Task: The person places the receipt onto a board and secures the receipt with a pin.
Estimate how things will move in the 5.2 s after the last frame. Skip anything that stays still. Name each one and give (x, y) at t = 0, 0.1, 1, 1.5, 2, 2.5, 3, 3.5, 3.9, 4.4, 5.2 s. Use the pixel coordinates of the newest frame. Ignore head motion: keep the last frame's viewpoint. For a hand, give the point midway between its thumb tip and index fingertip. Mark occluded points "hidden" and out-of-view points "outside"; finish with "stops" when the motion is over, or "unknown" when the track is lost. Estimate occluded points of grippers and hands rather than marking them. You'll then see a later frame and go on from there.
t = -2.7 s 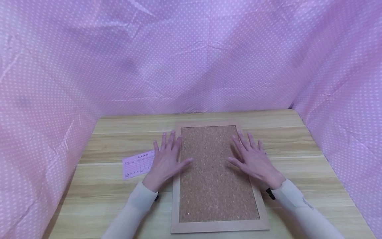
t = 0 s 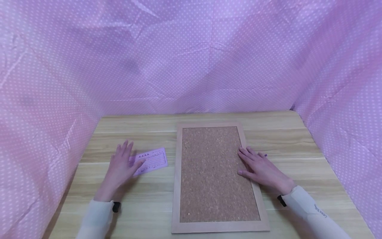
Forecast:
pink paper receipt: (146, 163) (146, 163) (146, 163) (146, 163) (146, 163) (145, 163) (143, 168) (143, 164) (143, 162) (144, 159) (150, 157)
left hand: (134, 152) (132, 152) (124, 157) (124, 157) (124, 160) (123, 164) (121, 164) (119, 164) (119, 162) (119, 159) (124, 157)

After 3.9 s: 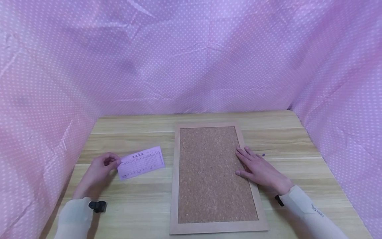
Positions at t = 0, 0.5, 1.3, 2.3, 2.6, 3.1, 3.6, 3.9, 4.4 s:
pink paper receipt: (140, 163) (142, 160) (148, 158) (157, 158) (162, 157) (171, 156) (178, 153) (185, 152) (195, 153)
left hand: (116, 163) (117, 161) (121, 158) (130, 157) (136, 156) (144, 155) (152, 151) (158, 150) (169, 151)

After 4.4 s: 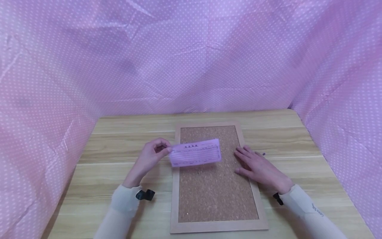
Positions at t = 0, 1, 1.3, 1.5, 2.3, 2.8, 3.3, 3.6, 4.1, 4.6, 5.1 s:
pink paper receipt: (195, 153) (201, 153) (202, 153) (202, 154) (205, 153) (205, 152) (205, 152) (206, 152) stops
left hand: (169, 150) (175, 149) (176, 149) (176, 150) (179, 148) (179, 147) (178, 147) (180, 150) (183, 152) (185, 153) (187, 154)
right hand: (235, 161) (231, 150) (227, 152) (225, 153) (225, 150) stops

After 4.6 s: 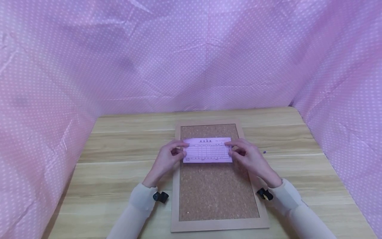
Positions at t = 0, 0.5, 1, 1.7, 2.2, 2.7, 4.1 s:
left hand: (185, 151) (187, 152) (187, 153) (187, 153) (188, 154) (191, 155) (192, 156)

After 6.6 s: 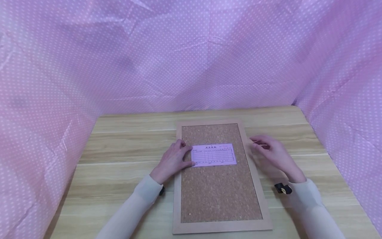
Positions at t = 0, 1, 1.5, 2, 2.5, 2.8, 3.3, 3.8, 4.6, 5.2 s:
small dark push pin: (267, 152) (267, 152) (267, 152) (267, 152) (267, 152) (266, 152) (265, 154) (266, 154) (260, 151) (252, 150)
right hand: (252, 143) (265, 147) (268, 149) (268, 153) (268, 154) (267, 154) (267, 155) (268, 156) (262, 153) (254, 151)

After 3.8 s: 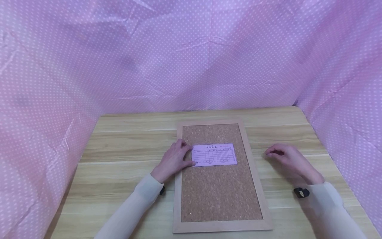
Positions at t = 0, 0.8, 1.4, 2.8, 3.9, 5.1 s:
small dark push pin: (266, 154) (260, 151) (253, 150) (237, 148) (228, 145) (219, 143)
right hand: (268, 156) (263, 153) (255, 151) (238, 150) (230, 147) (220, 144)

